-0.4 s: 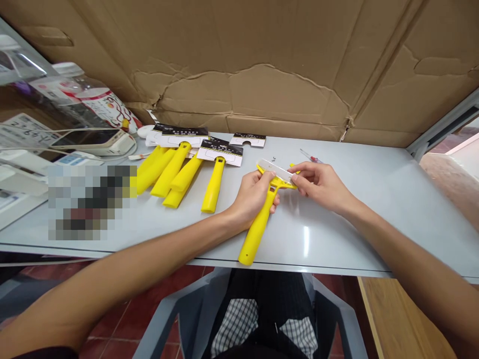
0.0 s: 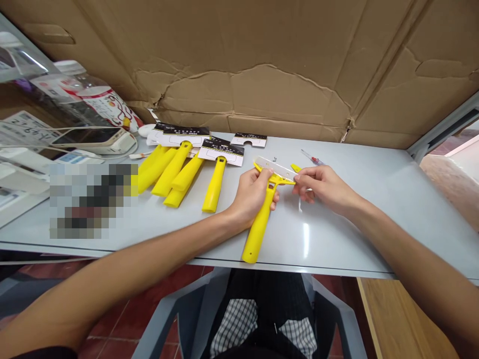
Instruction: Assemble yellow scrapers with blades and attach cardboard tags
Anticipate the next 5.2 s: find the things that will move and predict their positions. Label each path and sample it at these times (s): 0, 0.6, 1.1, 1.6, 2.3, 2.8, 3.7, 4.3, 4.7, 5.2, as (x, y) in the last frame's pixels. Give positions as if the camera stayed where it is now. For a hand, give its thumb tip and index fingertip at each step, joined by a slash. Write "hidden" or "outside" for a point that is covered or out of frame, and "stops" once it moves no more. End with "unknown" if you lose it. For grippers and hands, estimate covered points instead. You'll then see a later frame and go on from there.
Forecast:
yellow scraper handle: (261, 218) (264, 219) (286, 213) (293, 210) (297, 209) (294, 207) (294, 209) (295, 210) (298, 215) (298, 218)
metal scraper blade: (275, 169) (275, 168) (287, 167) (290, 165) (289, 165) (289, 163) (290, 165) (291, 167) (282, 168) (280, 174)
yellow blade clamp plate: (296, 169) (296, 169) (296, 169) (296, 169) (296, 169) (304, 175) (304, 177) (315, 154) (296, 168) (290, 174)
left hand: (273, 169)/(274, 179) (273, 169)/(274, 177) (273, 161)/(274, 167) (273, 162)/(277, 168) (272, 165)/(275, 167) (268, 167)/(265, 151) (268, 167)/(257, 156) (270, 169)/(258, 158) (273, 171)/(262, 161) (274, 173)/(264, 162)
right hand: (292, 178)/(294, 190) (288, 177)/(288, 183) (299, 173)/(301, 178) (301, 169)/(307, 176) (308, 161)/(308, 169) (311, 179)/(311, 181) (310, 180)/(309, 175) (322, 160)/(321, 162) (301, 168)/(300, 170) (301, 171)/(296, 174)

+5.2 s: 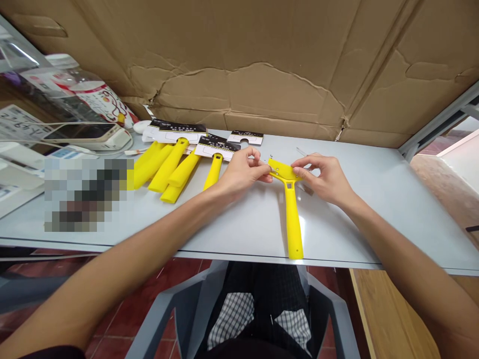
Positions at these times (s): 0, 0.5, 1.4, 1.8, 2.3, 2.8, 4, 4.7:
metal scraper blade: (275, 171) (275, 170) hidden hidden (281, 162) (283, 163) (281, 164) (279, 164)
yellow blade clamp plate: (284, 171) (284, 171) (286, 168) (285, 169) (285, 172) (286, 169) (297, 161) (295, 160)
left hand: (269, 170)/(259, 159) (270, 169)/(260, 159) (270, 161)/(276, 160) (274, 161)/(276, 157) (271, 164)/(273, 152) (274, 160)/(276, 160) (267, 164)/(268, 158) (267, 165)/(265, 155)
right hand: (295, 168)/(291, 171) (292, 171)/(291, 172) (293, 169)/(293, 170) (293, 170)/(291, 171) (292, 170)/(291, 173) (292, 169)/(291, 168) (300, 158)/(305, 154) (301, 159)/(306, 155)

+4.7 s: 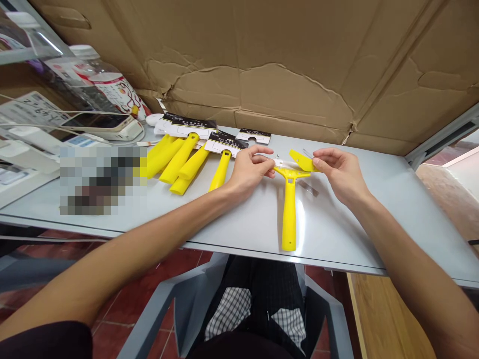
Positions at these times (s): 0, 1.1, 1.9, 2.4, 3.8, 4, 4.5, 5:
metal scraper blade: (286, 164) hidden hidden (290, 161) (289, 162) (290, 161) (295, 159) (296, 162)
yellow blade clamp plate: (302, 161) (290, 169) (291, 168) (292, 170) stops
left hand: (275, 164)/(273, 154) (277, 165)/(272, 160) (277, 163)/(280, 157) (280, 159)/(281, 156) (279, 161)/(280, 156) (278, 161)/(280, 157) (277, 159)/(278, 153) (280, 161)/(282, 162)
right hand: (309, 160)/(314, 156) (301, 167)/(297, 165) (299, 171)/(293, 165) (298, 171)/(292, 166) (299, 172)/(293, 166) (298, 172)/(294, 161) (300, 166)/(302, 165) (300, 167)/(302, 162)

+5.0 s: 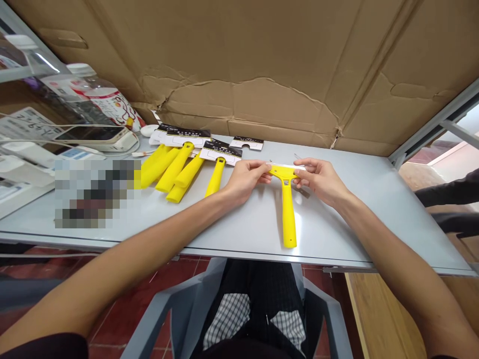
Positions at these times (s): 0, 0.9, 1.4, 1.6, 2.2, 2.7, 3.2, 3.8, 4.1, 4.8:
yellow scraper handle: (288, 206) (287, 205) (273, 195) (271, 192) (269, 191) (275, 195) (283, 197) stops
metal scraper blade: (287, 167) (285, 166) (274, 157) (272, 155) (270, 155) (274, 160) (270, 158) stops
yellow blade clamp plate: (286, 173) (285, 172) (275, 164) (271, 161) (270, 160) (274, 165) stops
small metal screw: hidden hidden hidden hidden (280, 170) (298, 157) (274, 163) (271, 163) stops
left hand: (272, 166)/(273, 167) (270, 169)/(273, 173) (259, 159)/(262, 163) (258, 158)/(258, 161) (256, 157)/(257, 159) (261, 161)/(262, 163) (265, 160)/(267, 167) stops
right hand: (291, 171)/(293, 166) (294, 166)/(294, 165) (306, 168)/(297, 166) (290, 170)/(285, 170) (284, 172)/(281, 175) (304, 162)/(295, 160) (278, 162)/(276, 162) (275, 163)/(274, 165) stops

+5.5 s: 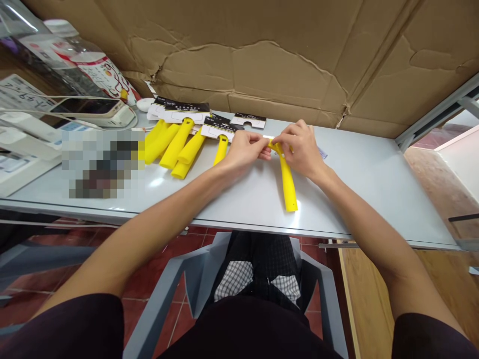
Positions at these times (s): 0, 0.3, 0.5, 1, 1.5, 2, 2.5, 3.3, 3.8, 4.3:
yellow scraper handle: (287, 178) (287, 179) (287, 179) (287, 179) (284, 177) (276, 181) (280, 158) (246, 163) (248, 171) (251, 176)
metal scraper blade: (269, 138) (270, 138) (270, 138) (270, 138) (281, 139) (286, 142) (288, 135) (264, 116) (265, 128) (274, 136)
yellow blade clamp plate: (275, 146) (276, 146) (276, 147) (276, 147) (282, 145) (285, 147) (286, 142) (265, 123) (264, 134) (271, 142)
small metal screw: (273, 142) (274, 142) (273, 143) (273, 144) (275, 144) (278, 145) hidden hidden (258, 133) (265, 139)
left hand: (269, 142)/(271, 147) (270, 142)/(270, 148) (269, 142)/(271, 148) (270, 143)/(270, 147) (270, 139)/(273, 145) (288, 163)/(277, 137) (285, 156)/(284, 139) (266, 143)/(259, 140) (268, 140)/(260, 148) (267, 156)/(264, 154)
right hand: (284, 140)/(272, 145) (285, 141)/(273, 145) (284, 142)/(272, 146) (283, 144)/(272, 147) (287, 146)/(290, 148) (290, 149)/(295, 150) (290, 147)/(296, 148) (288, 145)/(279, 145) (288, 145)/(286, 150) (286, 147)/(289, 150)

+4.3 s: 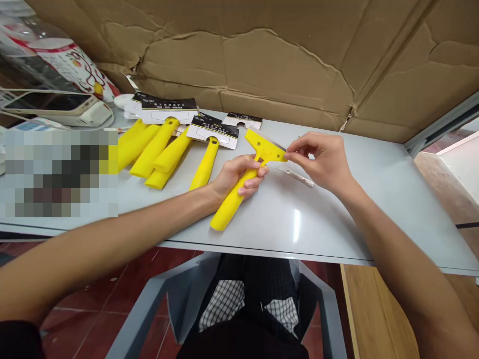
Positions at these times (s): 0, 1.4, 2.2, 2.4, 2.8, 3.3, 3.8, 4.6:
small metal screw: (286, 155) (276, 156) (279, 156) (278, 155) (276, 156) (281, 170) (286, 182) (278, 160)
left hand: (260, 164)/(258, 161) (268, 163)/(259, 161) (272, 161)/(257, 162) (272, 158)/(258, 161) (270, 155)/(259, 161) (264, 157)/(257, 161) (263, 155)/(254, 159) (269, 150)/(262, 162)
right hand: (285, 153)/(288, 157) (282, 158)/(276, 168) (286, 158)/(279, 154) (286, 158)/(279, 154) (283, 159)/(278, 156) (301, 139)/(297, 145) (290, 185)/(288, 187) (277, 163)/(277, 160)

